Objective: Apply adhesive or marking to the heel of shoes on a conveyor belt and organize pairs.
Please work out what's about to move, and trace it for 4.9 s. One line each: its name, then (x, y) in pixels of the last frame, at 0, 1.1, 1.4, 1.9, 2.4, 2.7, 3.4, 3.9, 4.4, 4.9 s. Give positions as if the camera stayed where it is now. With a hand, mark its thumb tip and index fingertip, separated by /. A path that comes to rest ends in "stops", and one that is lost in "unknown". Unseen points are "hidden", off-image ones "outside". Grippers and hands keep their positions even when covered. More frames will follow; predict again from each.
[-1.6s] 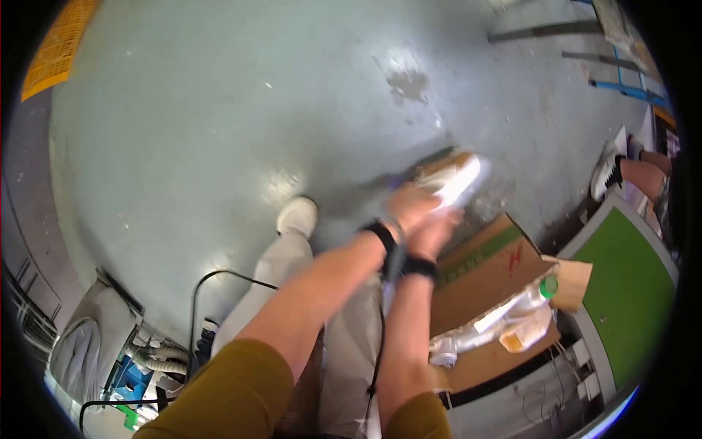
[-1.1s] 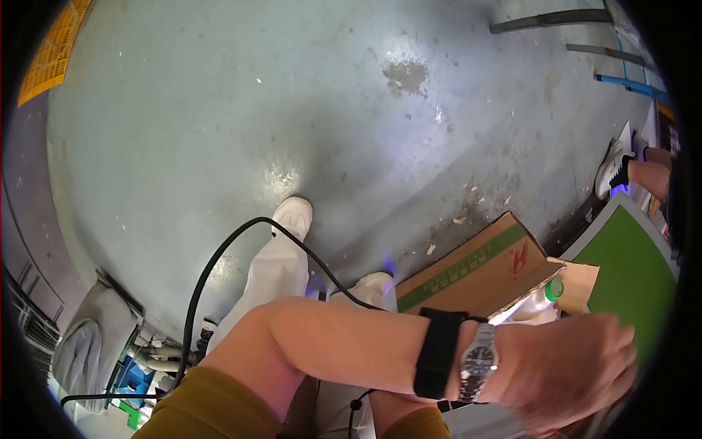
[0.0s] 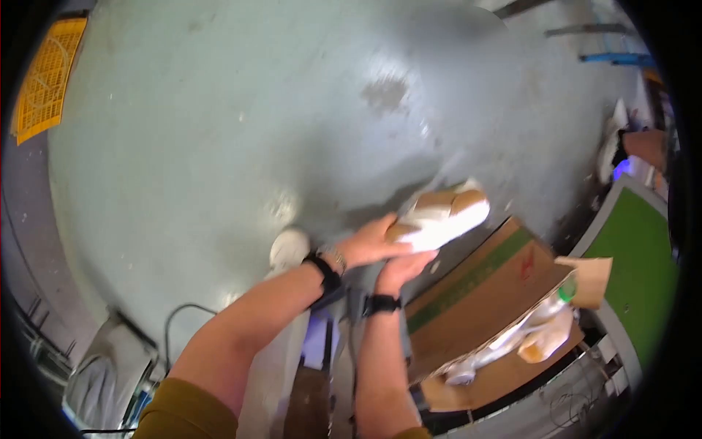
brown and white sneaker: (441, 217) hidden hidden hidden hidden outside outside outside outside outside

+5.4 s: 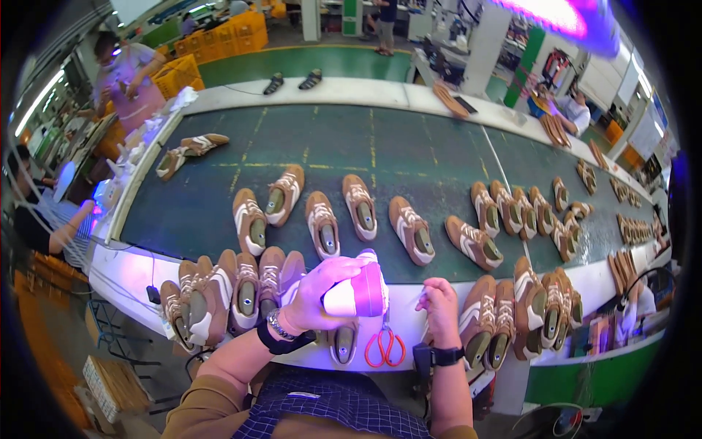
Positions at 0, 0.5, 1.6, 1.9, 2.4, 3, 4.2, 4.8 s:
brown and white sneaker: (355, 291) (290, 275) (380, 313) (381, 315) (390, 317) (396, 322) (428, 314) (379, 284)
thin glue syringe: hidden (399, 261) (452, 307) (453, 305) (462, 309) (470, 319) (502, 312) (463, 264)
left hand: (357, 312)/(360, 271) (296, 306)/(292, 263) (366, 348)/(383, 327) (369, 349)/(388, 327) (380, 349)/(395, 328) (384, 352)/(402, 325) (413, 336)/(440, 302) (373, 309)/(385, 268)
right hand: (428, 289)/(426, 282) (387, 249)/(356, 249) (415, 308)/(414, 306) (416, 307)/(414, 306) (426, 310)/(424, 312) (438, 316)/(436, 318) (472, 307)/(470, 308) (424, 265)/(424, 266)

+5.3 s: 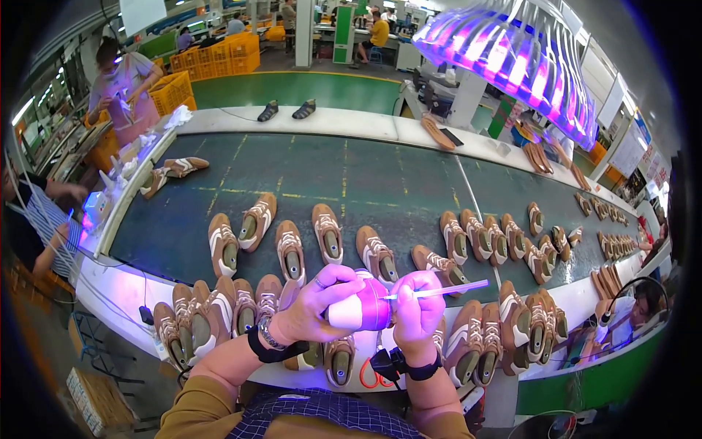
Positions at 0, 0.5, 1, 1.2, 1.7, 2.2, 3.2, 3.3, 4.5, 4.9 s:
brown and white sneaker: (360, 305) (377, 305) (385, 306) (387, 308) (389, 310) (390, 312) (401, 314) (402, 314) (420, 317) (415, 321)
thin glue syringe: (437, 291) (453, 297) (460, 302) (462, 307) (465, 310) (466, 317) (468, 323) (469, 323) (491, 331) (484, 333)
left hand: (355, 326)/(366, 287) (376, 330)/(384, 286) (386, 331)/(393, 287) (387, 334)/(395, 290) (390, 337)/(396, 290) (391, 337)/(393, 290) (407, 331)/(405, 292) (408, 331)/(406, 291) (420, 341)/(421, 299) (419, 343)/(418, 301)
right hand: (400, 289)/(402, 288) (419, 292)/(420, 292) (430, 295)/(429, 295) (432, 300)/(432, 300) (437, 303)/(436, 303) (436, 308)/(435, 307) (443, 312)/(441, 313) (443, 313)/(441, 314) (469, 323)/(466, 321) (455, 323)/(454, 320)

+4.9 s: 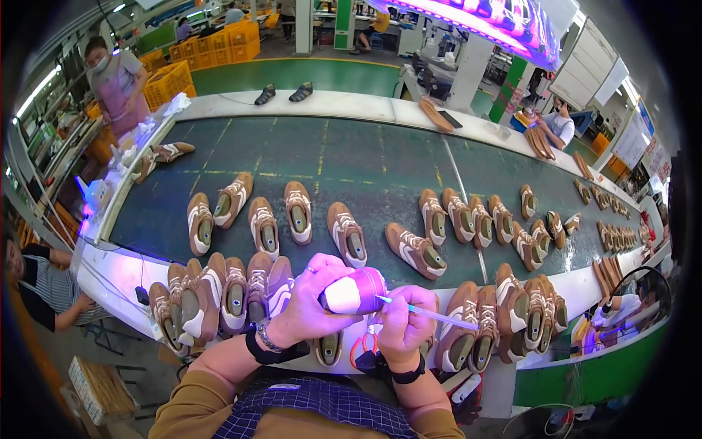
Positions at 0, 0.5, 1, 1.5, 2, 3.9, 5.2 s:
brown and white sneaker: (355, 293) (355, 298) (350, 291) (394, 313) (401, 305) (382, 288) (443, 284)
brown and white sneaker: (200, 223) (200, 223) (200, 223) (200, 223) (200, 223) (220, 213) (334, 268)
brown and white sneaker: (233, 199) (233, 199) (233, 199) (233, 199) (226, 199) (350, 202) (350, 202)
left hand: (363, 317)/(356, 272) (356, 314)/(354, 279) (359, 330)/(373, 315) (338, 281)/(347, 262) (225, 214)/(215, 203) (227, 203)/(231, 205) (305, 259)/(322, 248)
right hand: (395, 299)/(395, 296) (399, 297)/(399, 296) (421, 311)/(413, 305) (412, 322)/(390, 315) (508, 283)/(483, 270) (479, 284)/(452, 275) (459, 294)/(448, 275)

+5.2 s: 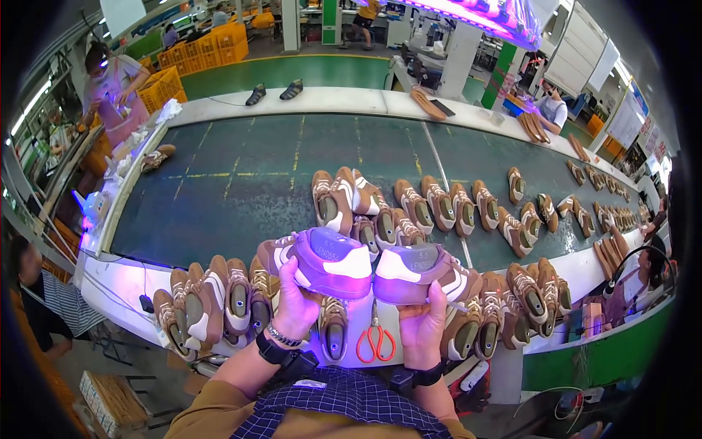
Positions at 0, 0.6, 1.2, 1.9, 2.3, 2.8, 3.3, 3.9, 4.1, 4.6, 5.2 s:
brown and white sneaker: (422, 274) (407, 267) (391, 261) (393, 252) (398, 251) (405, 253) (421, 259) (380, 266) (371, 268) (374, 271) (357, 264)
brown and white sneaker: (318, 263) (310, 261) (302, 262) (299, 258) (303, 258) (305, 258) (303, 259) (327, 268) (321, 274) (326, 275) (294, 275)
left hand: (290, 257)/(307, 246) (284, 258)/(301, 246) (275, 257)/(289, 246) (273, 253)/(287, 244) (279, 252)/(292, 242) (283, 254)/(295, 244) (284, 255)/(297, 243) (298, 264)/(322, 258) (296, 270)/(317, 265) (295, 269)/(323, 269) (272, 267)/(295, 262)
right hand: (438, 284)/(428, 266) (426, 275)/(415, 260) (416, 266)/(401, 253) (416, 261)/(403, 249) (418, 261)/(404, 249) (419, 262)/(406, 251) (418, 273)/(420, 255) (407, 276)/(374, 270) (401, 278)/(363, 277) (401, 275)/(355, 281) (386, 269)/(343, 276)

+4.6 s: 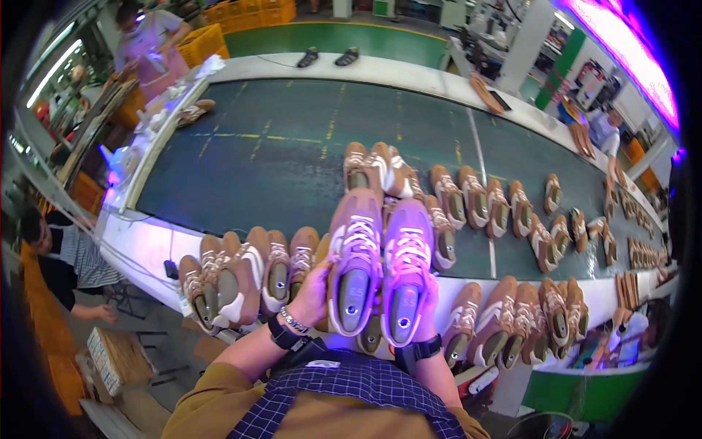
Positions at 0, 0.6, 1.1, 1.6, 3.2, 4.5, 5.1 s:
brown and white sneaker: (407, 270) (393, 266) (349, 242) (248, 124) (246, 134) stops
brown and white sneaker: (355, 261) (322, 253) (262, 272) (238, 279) (283, 275) (286, 276) (280, 283)
brown and white sneaker: (376, 169) (376, 169) (376, 169) (376, 169) (360, 167) (346, 192) (343, 194)
left hand: (325, 252)/(354, 256) (301, 246)/(325, 244) (227, 278)/(266, 271) (212, 288)/(254, 282) (255, 279)/(286, 273) (252, 276)/(289, 272) (255, 284)/(281, 271)
right hand: (431, 275)/(384, 272) (417, 266)/(372, 264) (354, 226)/(333, 227) (253, 142)/(248, 149) (344, 195)/(375, 176) (347, 223)/(368, 211) (339, 223)/(366, 203)

